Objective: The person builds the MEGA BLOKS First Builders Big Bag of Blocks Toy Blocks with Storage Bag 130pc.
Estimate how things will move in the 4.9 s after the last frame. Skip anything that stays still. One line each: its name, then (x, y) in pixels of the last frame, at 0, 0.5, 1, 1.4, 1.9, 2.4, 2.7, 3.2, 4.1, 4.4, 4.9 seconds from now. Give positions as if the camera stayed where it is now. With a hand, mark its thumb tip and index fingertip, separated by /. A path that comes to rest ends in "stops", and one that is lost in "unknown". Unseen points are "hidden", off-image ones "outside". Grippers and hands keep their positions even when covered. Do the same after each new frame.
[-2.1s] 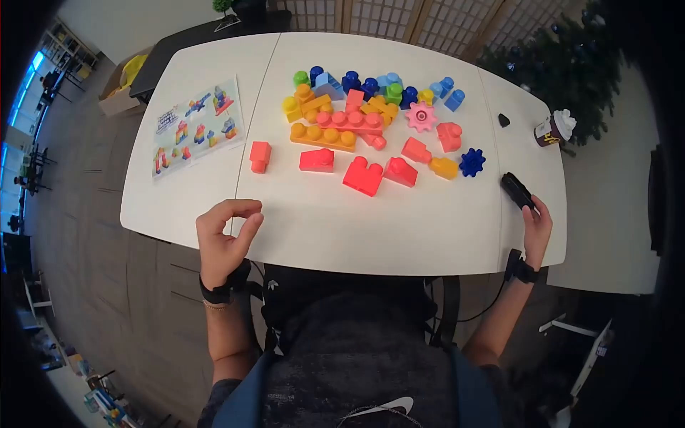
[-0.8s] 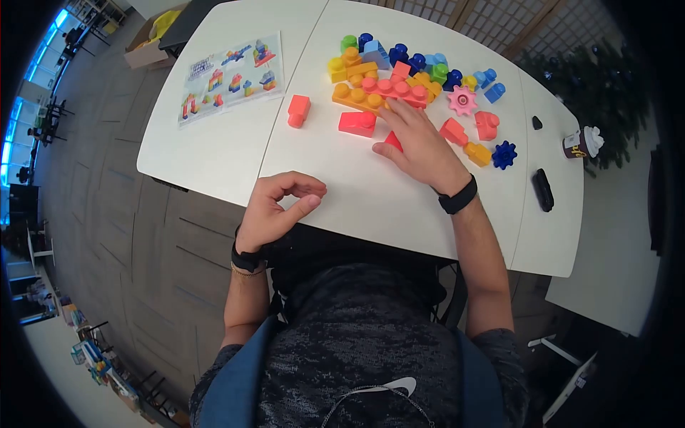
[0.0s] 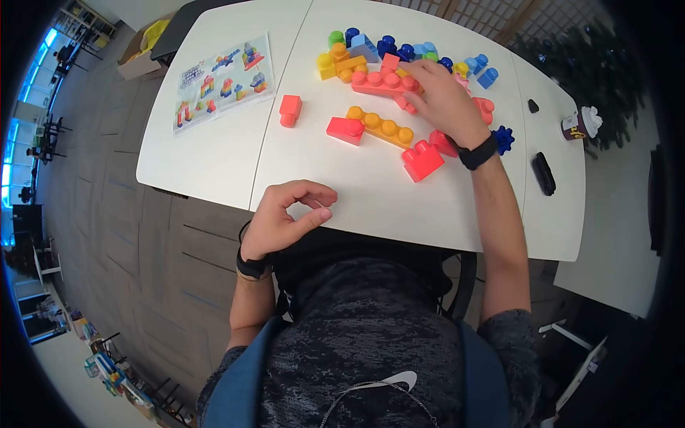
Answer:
long yellow four-stud block: (380, 127) (380, 127) (380, 127) (380, 127) (387, 128) (377, 132) (378, 129) (386, 140) (383, 107) (395, 108) (399, 121)
long pink four-stud block: (385, 83) (390, 87) (401, 94) (421, 93) (416, 85) (425, 96) (439, 104) (434, 115) (451, 147) (432, 151) (479, 163)
red sloped block: (346, 129) (346, 129) (336, 121) (324, 117) stops
left hand: (329, 210)/(331, 194) (361, 196)/(363, 160) (349, 182)/(346, 123) (346, 174)/(340, 117) (372, 160)/(377, 110) (366, 167)/(370, 122) (369, 165)/(373, 119) (378, 172)/(381, 134) (380, 143)/(374, 104) (389, 149)/(388, 105) (386, 150)/(389, 104)
right hand: (406, 90)/(405, 63) (415, 99)/(416, 83) (424, 111)/(427, 98) (439, 111)/(443, 98) (437, 107)/(441, 91) (444, 116)/(449, 101) (459, 123)/(463, 110) (454, 131)/(458, 117) (473, 156)/(476, 145) (452, 159)/(456, 147) (440, 134)/(449, 121)

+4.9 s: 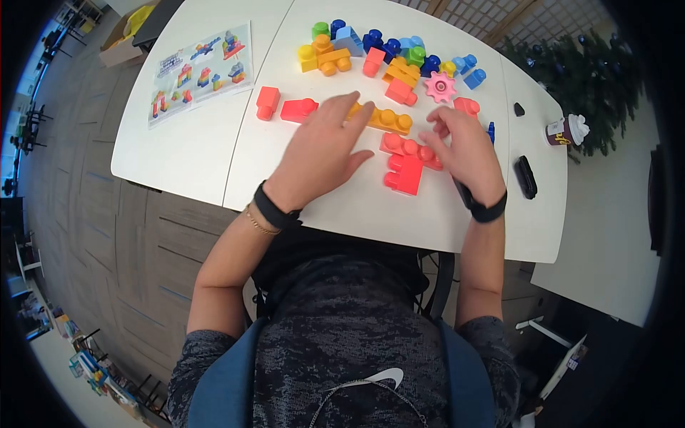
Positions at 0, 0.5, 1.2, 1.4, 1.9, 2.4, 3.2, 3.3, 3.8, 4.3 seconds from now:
long pink four-stud block: (411, 150) (411, 150) (411, 150) (411, 150) (411, 150) (411, 150) (411, 150) (458, 151) (444, 122) (382, 119)
red sloped block: (299, 110) (299, 110) (303, 112) (320, 130) (341, 135) (344, 135) (344, 134) (342, 135) (342, 135) (348, 134)
red two-stud block: (404, 174) (390, 195) (411, 167) (407, 161) (381, 143) stops
red sloped block: (429, 148) (429, 148) (429, 148) (429, 148) (485, 196) (415, 161) (411, 152) (411, 152) (411, 152) (404, 152)
left hand: (366, 148)/(372, 101) (388, 170)/(382, 149) (296, 114)/(298, 87) (312, 135)/(318, 113) (337, 145)/(337, 97) (346, 157)/(359, 92) (341, 157)/(357, 92) (329, 159)/(344, 93) (337, 156)/(348, 90) (351, 155)/(368, 92)
right hand: (424, 134)/(434, 121) (392, 207)/(403, 177) (393, 174)/(418, 148) (389, 172)/(412, 137) (483, 195)/(502, 184) (421, 175)/(430, 153) (429, 169)/(442, 129) (458, 169)/(467, 138) (456, 139)/(462, 113) (398, 137)/(397, 104)

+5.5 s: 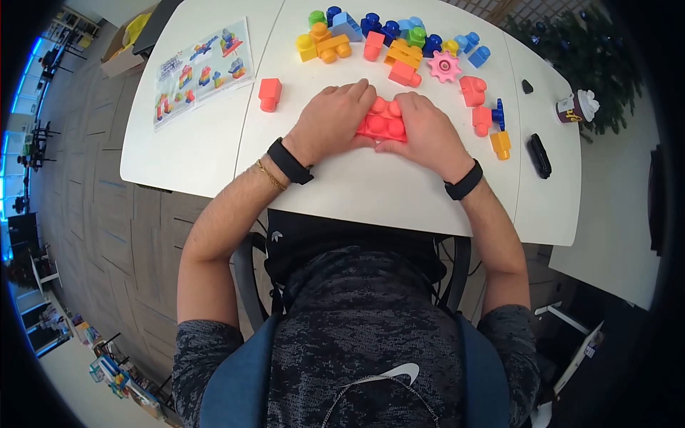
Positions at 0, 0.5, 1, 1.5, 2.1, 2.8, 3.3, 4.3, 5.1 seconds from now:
yellow two-stud block: (333, 47) (333, 47) (333, 47) (333, 47) (333, 47) (333, 47) (342, 49) (326, 52) (324, 64)
left hand: (373, 138)/(370, 95) (369, 140)/(363, 102) (347, 134)/(350, 60) (346, 141)/(364, 90) (352, 139)/(361, 92) (360, 143)/(363, 82) (342, 53)/(347, 37) (320, 55)/(313, 53) (321, 62)/(319, 54)
right hand: (379, 147)/(402, 108) (376, 145)/(398, 105) (416, 152)/(414, 83) (415, 145)/(411, 100) (411, 148)/(410, 102) (406, 148)/(411, 98) (419, 169)/(438, 99) (422, 157)/(446, 97) (417, 133)/(447, 96)

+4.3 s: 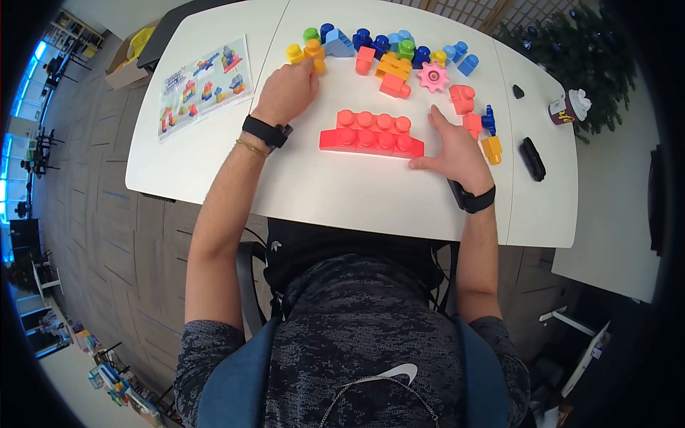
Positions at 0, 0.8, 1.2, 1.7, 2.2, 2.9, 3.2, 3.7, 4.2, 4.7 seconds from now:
pink single-stud block: (262, 106) (262, 106) (262, 106) (262, 106) (262, 106) (262, 106) (262, 106) (263, 110) (253, 101) (402, 111)
pink single-stud block: (364, 60) (364, 60) (364, 60) (364, 60) (357, 66) (353, 103) (353, 110) (351, 113) (351, 113) hidden
pink single-stud block: (395, 87) (395, 87) (395, 87) (393, 86) (405, 88) (383, 104) (374, 112) (372, 115) (372, 115) hidden
pink single-stud block: (472, 125) (472, 125) (472, 125) (472, 125) hidden hidden hidden (471, 127) (470, 129) (428, 120)
yellow two-stud block: (318, 67) (315, 79) (302, 98) (293, 106) (282, 116) stops
left hand: (314, 71)/(308, 69) (315, 78)/(313, 70) (307, 99)/(302, 86) (345, 63)/(343, 45) (348, 64)/(358, 59) (356, 104)/(351, 93) (355, 115)/(350, 101) (248, 114)/(266, 100) (243, 107)/(250, 94) (399, 124)/(398, 104)
right hand: (413, 165)/(434, 106) (406, 142)/(436, 105) (416, 125)/(434, 106) (399, 96)/(410, 85) (411, 96)/(420, 84) (384, 108)/(382, 89) (372, 121)/(368, 100) (461, 135)/(476, 112) (471, 136)/(478, 120) (433, 129)/(433, 83)

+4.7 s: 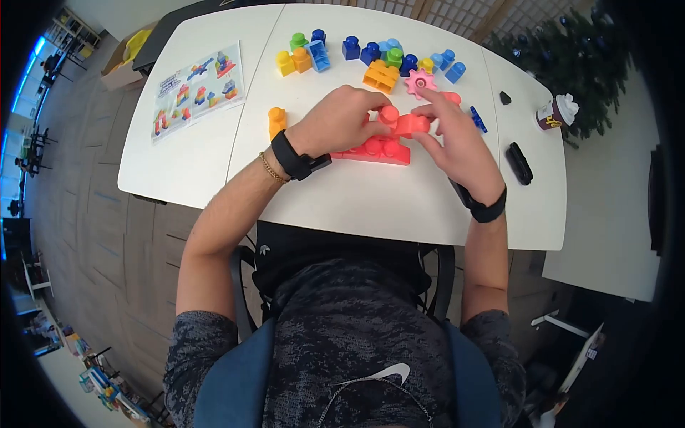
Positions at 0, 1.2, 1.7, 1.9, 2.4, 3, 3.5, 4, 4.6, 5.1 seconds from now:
red sloped block: (338, 154) (334, 144) (334, 141) (328, 147) stops
pink single-stud block: (413, 125) (395, 132) (395, 131) stops
yellow single-stud block: (476, 156) (476, 156) (476, 156) (476, 156) (476, 156) (477, 161) (470, 168) (435, 143) stops
dark blue gear piece: (478, 119) (478, 119) (478, 119) (478, 119) (478, 119) (478, 119) (478, 119) (469, 120) (474, 131) (460, 142)
left hand: (385, 129)/(384, 110) (352, 157)/(358, 111) (349, 155)/(354, 110) (339, 167)/(351, 92) (321, 159)/(334, 96) (268, 132)/(267, 106) (282, 131)/(277, 116) (284, 137)/(282, 126) (282, 141)/(281, 129) (279, 142)/(281, 129)
right hand: (417, 133)/(418, 89) (377, 164)/(384, 124) (378, 164)/(389, 126) (377, 172)/(388, 98) (399, 174)/(409, 120) (475, 165)/(485, 152) (470, 171)/(478, 159) (461, 127)/(475, 114) (476, 127)/(477, 119) (469, 125)/(474, 120)

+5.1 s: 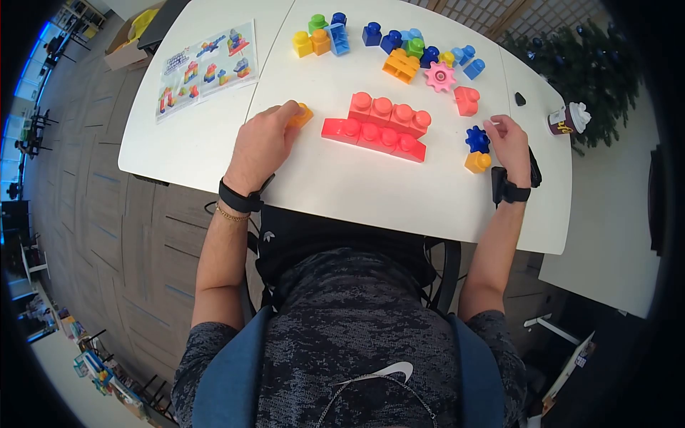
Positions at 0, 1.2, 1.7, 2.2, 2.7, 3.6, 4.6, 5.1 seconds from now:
long pink four-stud block: (387, 123) (387, 123) (387, 123) (387, 123) (387, 123) hidden (392, 112) (388, 109)
pink single-stud block: (402, 114) (402, 114) (402, 114) (402, 114) (402, 114) (402, 114) (409, 98) (404, 98)
pink single-stud block: (361, 104) (361, 104) (361, 104) (361, 104) (361, 104) (361, 104) (370, 89) (365, 89)
pink single-stud block: (382, 108) (382, 108) (382, 108) (382, 108) (382, 108) (382, 108) (389, 94) (384, 93)
pink single-stud block: (422, 120) (422, 120) (422, 120) (422, 120) (422, 120) (422, 120) (427, 104) (420, 105)
yellow two-stud block: (302, 114) (296, 123) (301, 123) (300, 125) (299, 126) (299, 123) (303, 123) (310, 127)
left hand: (295, 125)/(297, 110) (290, 132)/(288, 109) (295, 132)/(294, 110) (294, 134)/(291, 110) (294, 135)/(292, 111) (291, 133)/(290, 109) (297, 135)/(293, 106) (369, 107)/(382, 76)
right hand: (485, 122)/(490, 118) (473, 104)/(486, 94) (435, 127)/(445, 104) (435, 131)/(443, 107) (427, 135)/(433, 106) (479, 134)/(488, 118) (408, 110)/(413, 87) (400, 116)/(403, 93)

